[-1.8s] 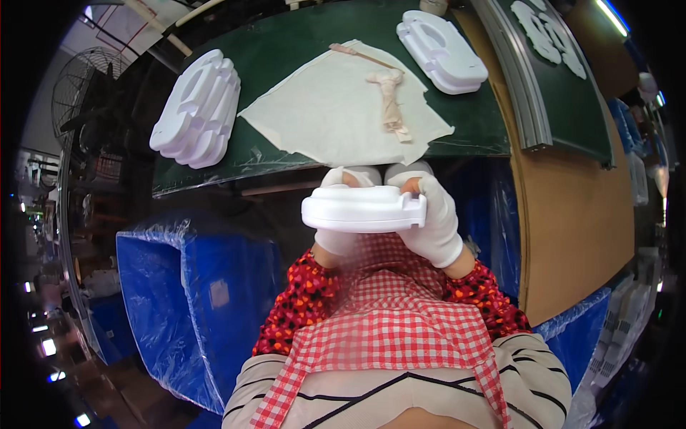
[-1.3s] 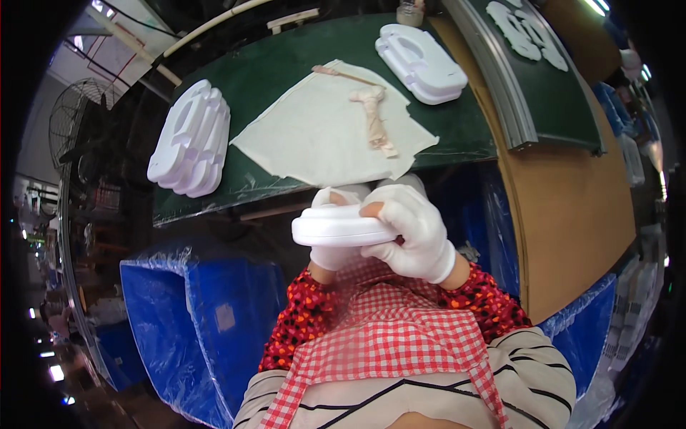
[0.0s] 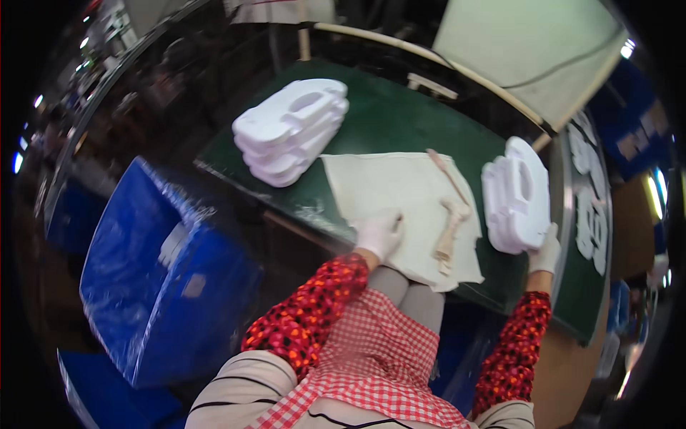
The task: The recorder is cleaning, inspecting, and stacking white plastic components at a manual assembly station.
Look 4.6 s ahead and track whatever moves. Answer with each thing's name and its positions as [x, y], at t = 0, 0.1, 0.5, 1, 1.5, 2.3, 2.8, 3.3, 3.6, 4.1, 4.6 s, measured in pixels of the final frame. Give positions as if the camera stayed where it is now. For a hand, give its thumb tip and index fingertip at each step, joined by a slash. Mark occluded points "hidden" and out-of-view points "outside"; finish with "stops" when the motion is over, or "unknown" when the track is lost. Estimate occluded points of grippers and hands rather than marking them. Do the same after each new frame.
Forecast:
white plastic case with handle: [528, 193] [520, 197] [515, 200] stops
left hand: [399, 222]/[396, 218] [401, 223]/[399, 220] [402, 223]/[399, 220] [404, 222]/[404, 218] [308, 269]/[308, 264] [315, 327]/[313, 320] [314, 340]/[313, 336] [299, 352]/[303, 344] [310, 347]/[314, 339] [325, 339]/[324, 335] [328, 332]/[327, 328]
right hand: [551, 222]/[537, 220] [548, 220]/[536, 219] [531, 236]/[540, 228] [431, 251]/[431, 247] [425, 246]/[425, 241] [421, 253]/[425, 247] [419, 257]/[422, 254] [421, 258]/[423, 257] stops

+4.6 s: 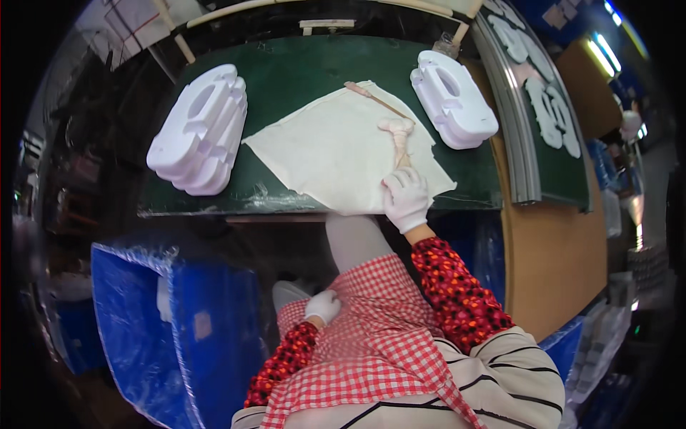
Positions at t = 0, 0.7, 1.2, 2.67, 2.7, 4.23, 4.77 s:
stack of white plastic cases: [199, 131] [199, 131] [202, 137] [216, 94] [211, 102] [147, 275] [147, 290]
left hand: [338, 298]/[335, 296] [272, 287]/[276, 286] [178, 181]/[187, 178] [211, 157]/[185, 126] [207, 162]/[178, 130] [145, 269]/[143, 261] [166, 322]/[172, 323]
right hand: [390, 186]/[389, 183] [398, 174]/[397, 170] [209, 95]/[210, 84] [248, 140]/[249, 113] [245, 143]/[241, 116] [162, 275]/[164, 280] [162, 285]/[164, 287]

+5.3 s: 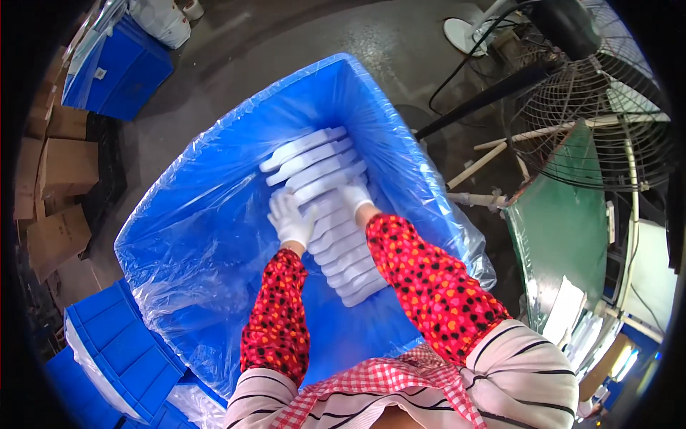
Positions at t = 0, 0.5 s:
left hand: [310, 212]/[287, 199] [336, 201]/[334, 183]
right hand: [332, 188]/[337, 186] [421, 293]/[414, 276]

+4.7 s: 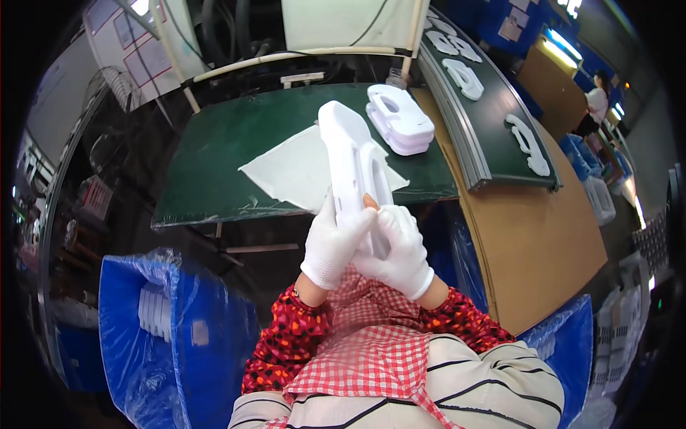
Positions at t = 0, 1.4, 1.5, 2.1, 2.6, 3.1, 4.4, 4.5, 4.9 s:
cloth-wrapped mallet: hidden [354, 152] [351, 131] [333, 183] [335, 194] [346, 197] [392, 166] [389, 171] [353, 151]
white plastic half shell: [343, 177] [297, 183] [298, 181] [296, 186] [298, 181] [276, 178] [304, 201] [309, 200] [297, 206]
white plastic half shell: [359, 175] [303, 184] [304, 183] [301, 186] [302, 181] [282, 178] [312, 202] [318, 202] [306, 207]
left hand: [359, 205]/[352, 184] [289, 162]/[277, 181] [292, 161]/[278, 180] [292, 164]/[278, 182] [291, 160]/[278, 178] [264, 160]/[266, 167] [286, 183]/[303, 192] [297, 185]/[308, 192] [277, 191]/[297, 192]
right hand: [360, 250]/[370, 201] [357, 147]/[350, 137] [354, 137]/[354, 128] [339, 184]/[339, 188] [344, 200]/[341, 203] [357, 205]/[350, 207] [391, 183]/[378, 187] [380, 180]/[369, 186] [355, 158]/[358, 157]

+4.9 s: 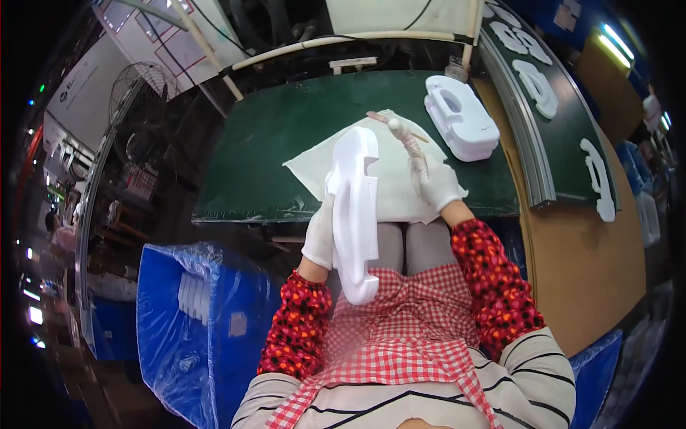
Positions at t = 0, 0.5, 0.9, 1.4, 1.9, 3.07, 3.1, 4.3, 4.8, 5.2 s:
cloth-wrapped mallet: [414, 153] [419, 170] stops
white plastic half shell: [348, 214] [411, 243] [389, 211] [373, 201] [274, 173] [276, 167] stops
white plastic half shell: [358, 214] [413, 239] [393, 209] [377, 200] [276, 172] [276, 165] stops
white plastic half shell: [598, 179] [598, 179] [598, 179] [598, 179] [598, 179] [572, 115] [571, 114] [325, 262] [357, 251] [368, 246]
white plastic half shell: [535, 88] [535, 88] [535, 88] [535, 88] [535, 88] [562, 113] [561, 111] [336, 252] [363, 243] [366, 216]
left hand: [327, 195]/[349, 196] [376, 237]/[380, 220] [375, 250]/[357, 221] [344, 248]/[348, 240] [249, 192]/[256, 194] [300, 209]/[300, 205] [305, 208]/[305, 205] [346, 232]/[360, 213] [384, 229]/[379, 215] [387, 228]/[378, 216]
right hand: [416, 161]/[419, 159] [432, 200]/[395, 202] [415, 220]/[417, 183] [400, 222]/[401, 206] [571, 183]/[575, 177] [564, 143]/[572, 129] [568, 145]/[575, 131] [395, 262]/[375, 243] [411, 268]/[403, 219] [400, 281]/[398, 234]

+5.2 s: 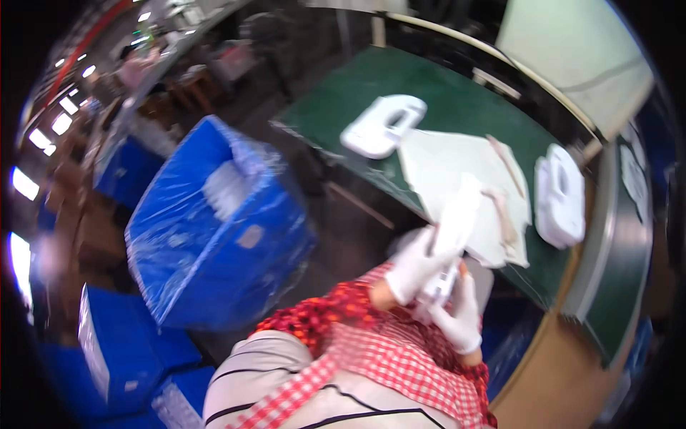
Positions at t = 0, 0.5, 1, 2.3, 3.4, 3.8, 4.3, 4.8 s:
white plastic half shell: [456, 263] [458, 248] [457, 248] [447, 296] [447, 301] [429, 286] [432, 282] [440, 293]
white plastic half shell: [454, 231] [442, 242] [442, 243] [448, 283] [451, 283] [436, 263] [437, 261] [438, 277]
left hand: [455, 250]/[451, 234] [448, 255]/[447, 239] [445, 254]/[445, 241] [444, 305]/[457, 282] [457, 287]/[440, 264] [435, 261]/[430, 239] [426, 259]/[414, 250] [440, 258]/[454, 267]
right hand: [431, 302]/[456, 260] [430, 313]/[453, 267] [429, 316]/[447, 276] [495, 274]/[506, 251] [495, 262]/[501, 251] [498, 232]/[498, 221] [497, 222]/[499, 202] [507, 227]/[494, 227]

